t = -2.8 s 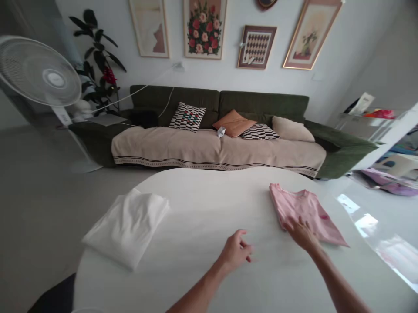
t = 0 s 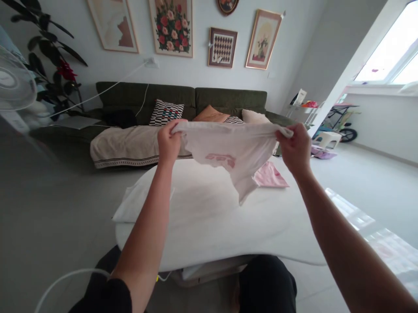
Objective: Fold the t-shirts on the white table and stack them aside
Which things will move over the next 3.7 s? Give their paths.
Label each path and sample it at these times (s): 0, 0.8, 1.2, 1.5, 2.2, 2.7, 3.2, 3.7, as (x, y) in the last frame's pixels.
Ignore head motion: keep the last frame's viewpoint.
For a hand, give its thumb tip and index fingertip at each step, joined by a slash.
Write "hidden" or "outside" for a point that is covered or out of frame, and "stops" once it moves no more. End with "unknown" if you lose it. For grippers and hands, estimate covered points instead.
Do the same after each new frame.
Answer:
white t-shirt with pink print: (230, 152) (221, 219) (213, 209) (211, 208) (218, 207) (215, 209) (213, 207) (222, 213)
left hand: (181, 135)/(186, 126) (206, 208)/(205, 203) (205, 199)/(202, 190) (205, 198)/(202, 189) (205, 199)/(202, 189) (202, 186)/(199, 182) (202, 179)/(198, 173) (205, 207)/(201, 197)
right hand: (278, 143)/(281, 141) (264, 212)/(260, 214) (236, 200)/(231, 195) (229, 183)/(227, 180) unknown

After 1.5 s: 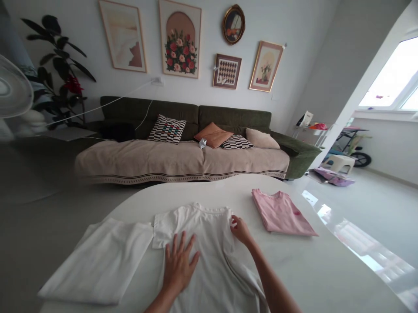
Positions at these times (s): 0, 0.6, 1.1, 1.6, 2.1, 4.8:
white t-shirt with pink print: (206, 261) (216, 261) (212, 263) (210, 258) (222, 282) (231, 285)
left hand: (197, 253)/(195, 235) (197, 253)/(194, 235) (195, 231)/(191, 221) (196, 215)/(193, 206) (195, 271)/(192, 249) (209, 203)/(207, 205)

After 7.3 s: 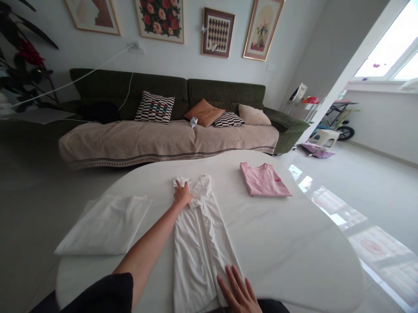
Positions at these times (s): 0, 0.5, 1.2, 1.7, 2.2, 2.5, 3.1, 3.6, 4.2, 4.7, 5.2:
white t-shirt with pink print: (201, 242) (202, 231) (200, 234) (190, 268) (164, 301) (187, 235) (191, 230) (190, 229) (188, 240) (184, 229) (193, 234)
left hand: (193, 194)/(189, 182) (214, 188)/(209, 180) (216, 267)/(210, 236) outside/(195, 304) outside (184, 208)/(184, 208) (181, 203)/(180, 192) (186, 208)/(183, 197) (178, 204)/(177, 198) (173, 256)/(180, 242) (178, 224)/(184, 219)

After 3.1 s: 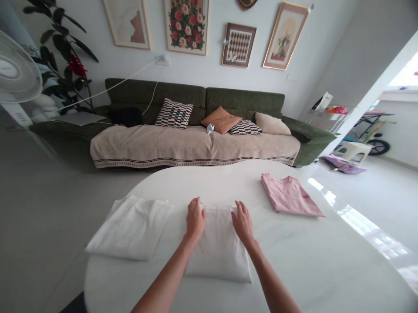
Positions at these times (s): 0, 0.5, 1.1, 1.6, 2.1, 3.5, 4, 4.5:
white t-shirt with pink print: (218, 243) (216, 242) (217, 252) (222, 237) (225, 243) (255, 255) (301, 195) (287, 191)
left hand: (204, 211)/(203, 200) (207, 216)/(205, 204) (201, 212)/(200, 206) (204, 271)/(210, 256) (203, 235)/(208, 229) (238, 238)/(234, 224) unknown
right hand: (233, 214)/(233, 203) (224, 219)/(228, 207) (240, 220)/(235, 217) (267, 260)/(252, 247) (218, 283)/(211, 279) (270, 248)/(266, 245) (317, 189)/(317, 181) (300, 200)/(302, 198)

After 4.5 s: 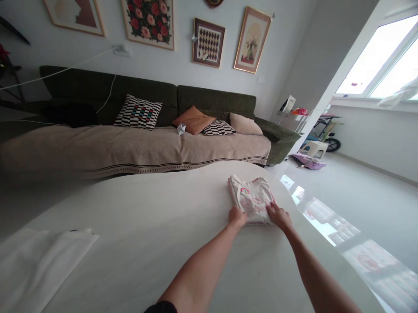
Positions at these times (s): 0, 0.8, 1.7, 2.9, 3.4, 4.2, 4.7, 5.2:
white t-shirt with pink print: (253, 199) (241, 225) stops
white number 7 jersey with navy trim: (39, 265) (39, 265) outside (167, 266) outside (142, 280) (135, 271) (119, 303)
right hand: (267, 207)/(270, 203) outside/(72, 292) outside/(2, 231) outside unknown

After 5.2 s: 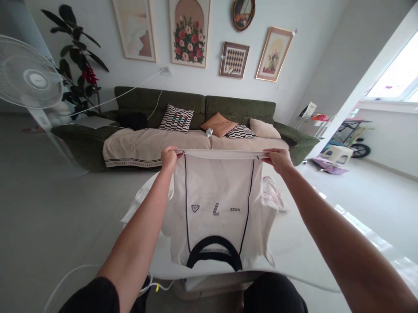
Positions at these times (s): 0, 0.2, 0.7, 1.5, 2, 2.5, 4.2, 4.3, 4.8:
white number 7 jersey with navy trim: (217, 204) (220, 164) (212, 204) (213, 216) (212, 215) (211, 216) (219, 216) (221, 216) (221, 218)
right hand: (266, 147)/(265, 148) (277, 138)/(276, 133) (258, 225)/(253, 218) (226, 217)/(225, 209) (216, 224)/(215, 220) (177, 245)/(174, 240) (198, 243)/(201, 225) (192, 247)/(194, 226) (242, 195)/(243, 198)

